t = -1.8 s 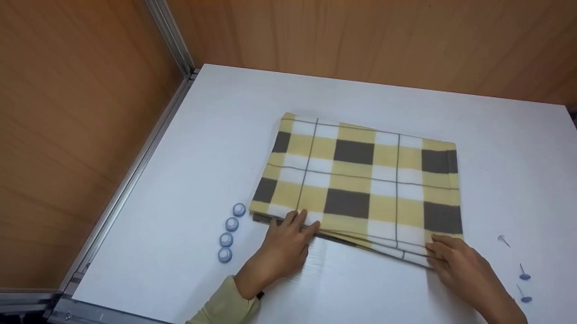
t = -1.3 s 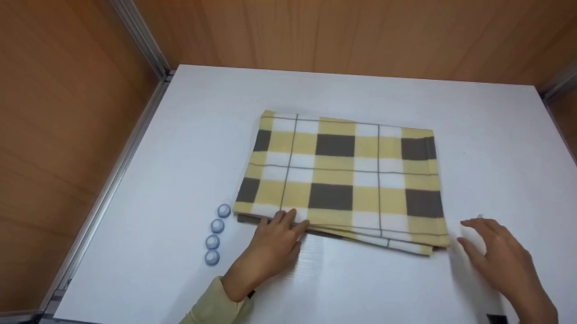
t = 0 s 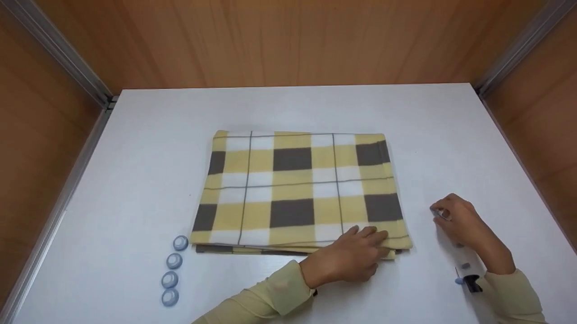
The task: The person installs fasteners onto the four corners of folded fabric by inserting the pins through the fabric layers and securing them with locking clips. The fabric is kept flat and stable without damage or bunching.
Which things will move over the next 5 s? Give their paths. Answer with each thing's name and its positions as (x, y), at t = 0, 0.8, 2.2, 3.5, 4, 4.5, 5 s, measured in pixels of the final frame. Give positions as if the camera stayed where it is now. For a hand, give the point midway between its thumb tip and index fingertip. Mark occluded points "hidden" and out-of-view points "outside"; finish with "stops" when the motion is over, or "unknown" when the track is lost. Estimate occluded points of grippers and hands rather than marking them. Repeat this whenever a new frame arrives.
pale fastener pin: (436, 212) (448, 226) (389, 211) (376, 201) hidden hidden hidden
left hand: (378, 258) (379, 243) (368, 207) (366, 203) stops
right hand: (430, 215) (441, 227) (387, 210) (375, 200) (373, 198) (375, 193) (375, 191)

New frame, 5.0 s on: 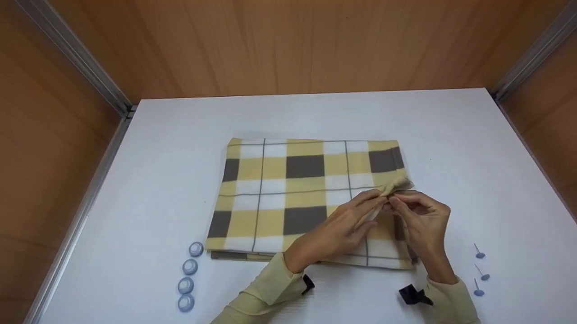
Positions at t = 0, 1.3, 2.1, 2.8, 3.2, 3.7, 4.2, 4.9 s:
left hand: (378, 209) (381, 217) (380, 219) (379, 216) (381, 218) (381, 211) (373, 215) (327, 219)
right hand: (389, 199) (395, 187) (390, 203) (391, 208) (390, 208) (398, 191) (408, 202) (390, 198)

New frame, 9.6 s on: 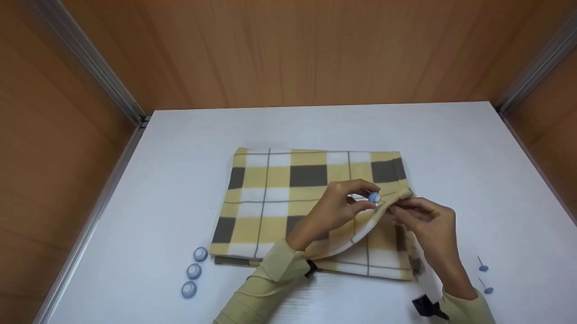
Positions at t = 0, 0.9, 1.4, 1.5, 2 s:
round blue locking cap: (373, 197) (377, 199) (381, 206) (380, 206) hidden
left hand: (374, 199) (377, 202) (382, 207) (382, 207) (385, 219)

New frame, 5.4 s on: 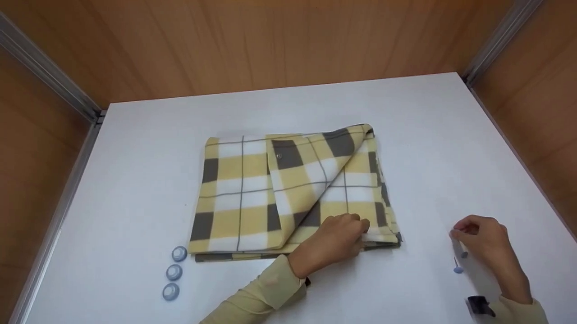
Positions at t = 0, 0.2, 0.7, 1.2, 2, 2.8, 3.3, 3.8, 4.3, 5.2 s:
blue fastener pin: (453, 233) (452, 229) (450, 219) (438, 204) (387, 195) (356, 190) (355, 186) hidden hidden hidden
left hand: (355, 237) (353, 229) (351, 210) (344, 189) (333, 177) (336, 178) (338, 180) (339, 182) (338, 183) (328, 186)
right hand: (449, 234) (448, 229) (447, 220) (433, 208) (384, 196) (351, 191) (351, 187) (345, 180) stops

